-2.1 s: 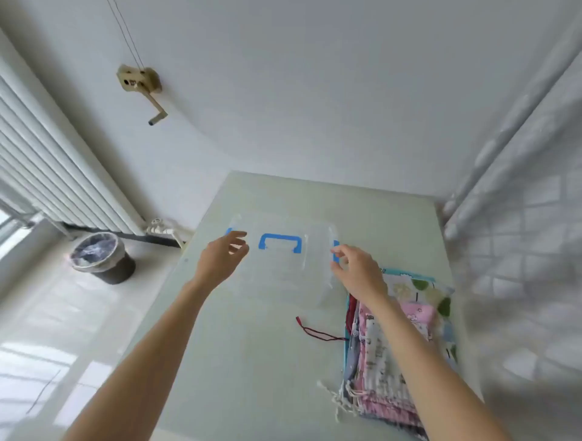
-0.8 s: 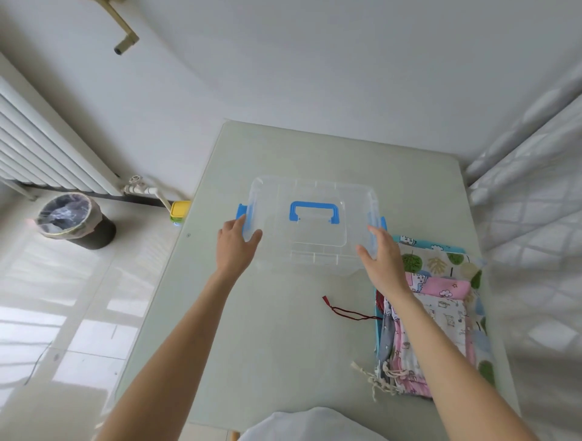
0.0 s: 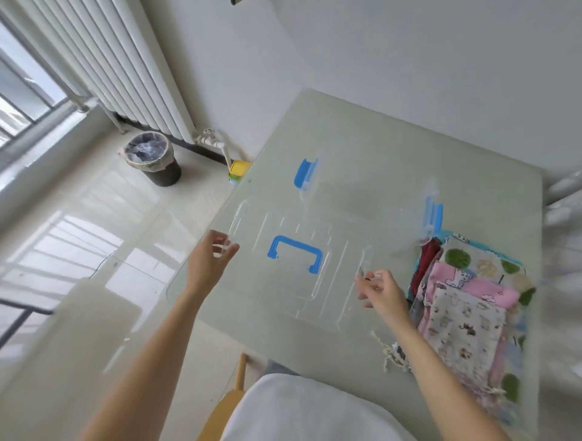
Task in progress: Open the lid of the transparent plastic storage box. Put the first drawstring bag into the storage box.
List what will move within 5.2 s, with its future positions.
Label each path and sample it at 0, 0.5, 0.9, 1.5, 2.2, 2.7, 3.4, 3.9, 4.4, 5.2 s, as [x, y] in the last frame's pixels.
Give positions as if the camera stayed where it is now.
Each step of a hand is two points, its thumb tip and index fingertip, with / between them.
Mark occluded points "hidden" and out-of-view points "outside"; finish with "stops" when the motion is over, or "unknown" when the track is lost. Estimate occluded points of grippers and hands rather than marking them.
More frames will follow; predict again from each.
clear plastic lid with blue handle: [295, 264] [279, 264] [274, 262] stops
small white printed drawstring bag: [465, 334] [465, 334] [465, 334] [462, 333] [447, 326] [440, 333] [430, 327] [428, 321] [428, 334] [431, 327]
left hand: [237, 245]/[227, 241] [249, 259]/[236, 234] [373, 272]/[380, 263] [420, 349]/[418, 345] [397, 309]/[398, 313] [377, 307]/[373, 317] [375, 301]/[369, 314] [384, 326]/[390, 321] [388, 326]/[388, 327] [409, 307]/[419, 299]
right hand: [354, 278]/[367, 276] [327, 284]/[336, 277] [402, 316]/[398, 307] [477, 391]/[483, 374] [459, 359]/[457, 349] [465, 378]/[463, 375] [459, 367]/[460, 358] [416, 352]/[423, 350] [418, 371]/[430, 389] [399, 304]/[390, 305]

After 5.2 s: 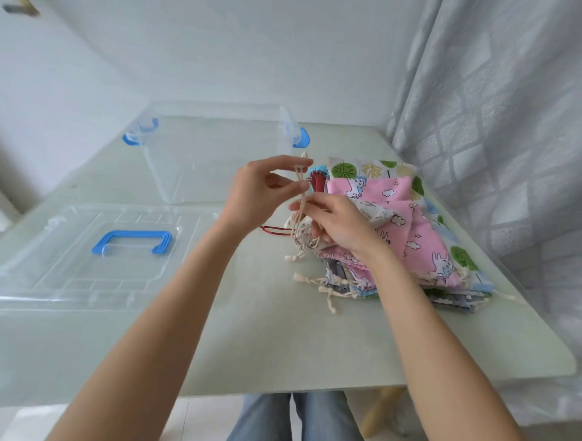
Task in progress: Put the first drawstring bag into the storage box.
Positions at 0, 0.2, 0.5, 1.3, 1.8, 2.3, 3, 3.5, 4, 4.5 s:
small white printed drawstring bag: [350, 218] [348, 218] [340, 223] [339, 237] [329, 216] [333, 216] [335, 224] [325, 213] [348, 216] [345, 216]
left hand: [307, 184]/[311, 164] [309, 177]/[305, 154] [295, 215]/[296, 206] [311, 231]/[322, 232] [272, 183]/[275, 192] [262, 198]/[263, 203] [277, 206]/[269, 214] [293, 224]/[296, 239] [290, 227]/[301, 218] [293, 232]/[303, 221]
right hand: [301, 203]/[292, 210] [301, 202]/[291, 206] [311, 203]/[309, 196] [310, 220]/[316, 214] [332, 201]/[334, 200] [350, 213]/[348, 207] [323, 249]/[339, 256] [328, 194]/[325, 194] [306, 219]/[299, 216] [295, 233]/[295, 226]

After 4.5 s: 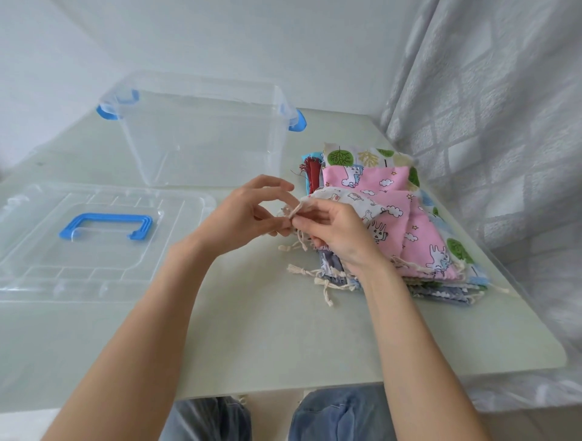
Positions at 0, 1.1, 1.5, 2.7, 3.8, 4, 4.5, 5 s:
small white printed drawstring bag: [346, 205] [335, 208] [339, 207] [328, 220] [319, 216] [321, 218] [324, 218] [310, 187]
left hand: [289, 221]/[300, 209] [286, 215]/[286, 213] [300, 226]/[296, 209] [303, 211]/[313, 203] [281, 196]/[284, 201] [290, 207]/[295, 211] [304, 193]/[312, 178] [298, 176]/[292, 171]
right hand: [291, 222]/[291, 214] [297, 210]/[295, 223] [301, 208]/[295, 214] [317, 202]/[317, 207] [328, 214]/[333, 214] [330, 213]/[332, 211] [314, 232]/[308, 222] [360, 196]/[352, 200]

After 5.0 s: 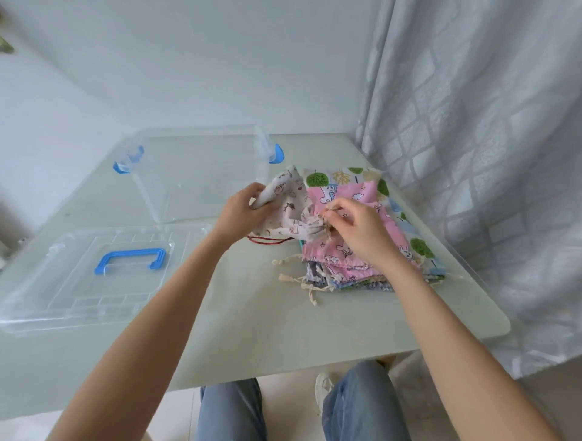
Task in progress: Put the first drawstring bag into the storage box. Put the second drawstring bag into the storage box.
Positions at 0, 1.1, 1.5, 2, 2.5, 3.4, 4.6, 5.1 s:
small white printed drawstring bag: [289, 207] [193, 196] stops
pink cartoon-print drawstring bag: [341, 238] [341, 238] [341, 238] [343, 233] [343, 226] [326, 223] [317, 223] [322, 223]
left hand: [277, 201]/[272, 197] [171, 130]/[165, 123] [242, 188]/[246, 176] [296, 263]/[300, 260] [254, 227]/[262, 234] [254, 196]/[254, 215] [281, 207]/[288, 216] [296, 221]/[301, 213]
right hand: [325, 212]/[320, 216] [217, 138]/[217, 122] [291, 193]/[284, 193] [369, 264]/[369, 252] [390, 252]/[390, 257] [337, 191]/[336, 204] [303, 205]/[301, 204] [312, 216]/[308, 206]

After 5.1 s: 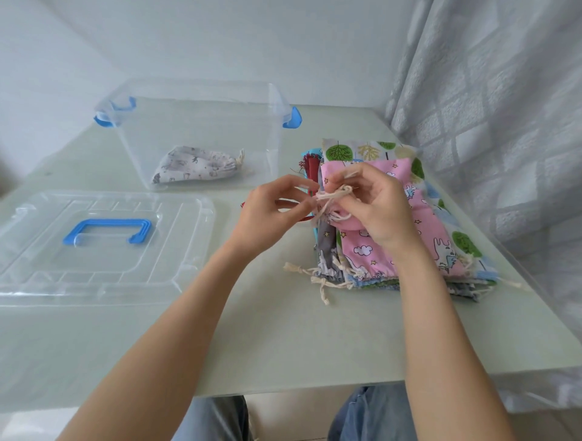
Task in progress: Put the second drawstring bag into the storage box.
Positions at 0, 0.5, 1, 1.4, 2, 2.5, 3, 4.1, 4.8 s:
pink cartoon-print drawstring bag: [346, 205] [342, 205] [351, 205] [351, 212] [359, 219] [358, 218] [352, 220] [358, 236] [356, 233]
left hand: [313, 200]/[320, 190] [313, 195]/[312, 198] [272, 188]/[277, 198] [273, 202]/[281, 209] [295, 241]/[299, 239] [322, 247]/[311, 256] [298, 256]/[303, 260] [324, 273]/[347, 243] [329, 242]/[328, 229]
right hand: [334, 195]/[330, 181] [321, 187]/[324, 181] [371, 198]/[380, 191] [378, 221]/[383, 217] [419, 262]/[380, 254] [350, 246]/[360, 261] [367, 212]/[363, 216] [332, 259]/[338, 253] [337, 235]/[334, 238]

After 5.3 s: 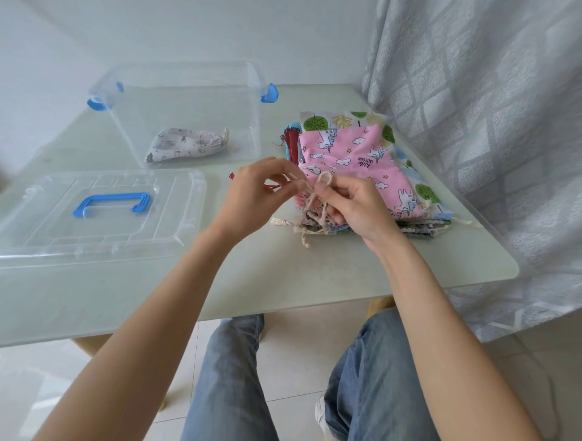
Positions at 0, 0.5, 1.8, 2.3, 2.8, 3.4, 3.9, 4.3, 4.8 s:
pink cartoon-print drawstring bag: [331, 187] [334, 188] [333, 186] [331, 188] [334, 187] [331, 186] [330, 191] [330, 189] [343, 190]
left hand: [302, 182]/[304, 183] [314, 202]/[316, 183] [318, 199]/[315, 189] [306, 189]/[324, 187] [307, 194]/[314, 190] [295, 204]/[298, 198] [285, 208]/[291, 207] [291, 200]/[298, 190] [335, 184]/[326, 172]
right hand: [316, 183]/[306, 180] [319, 187]/[312, 188] [329, 188]/[331, 187] [330, 195]/[330, 195] [320, 202]/[321, 195] [322, 201]/[328, 205] [336, 216]/[345, 219] [307, 245]/[320, 200] [377, 211]/[372, 199]

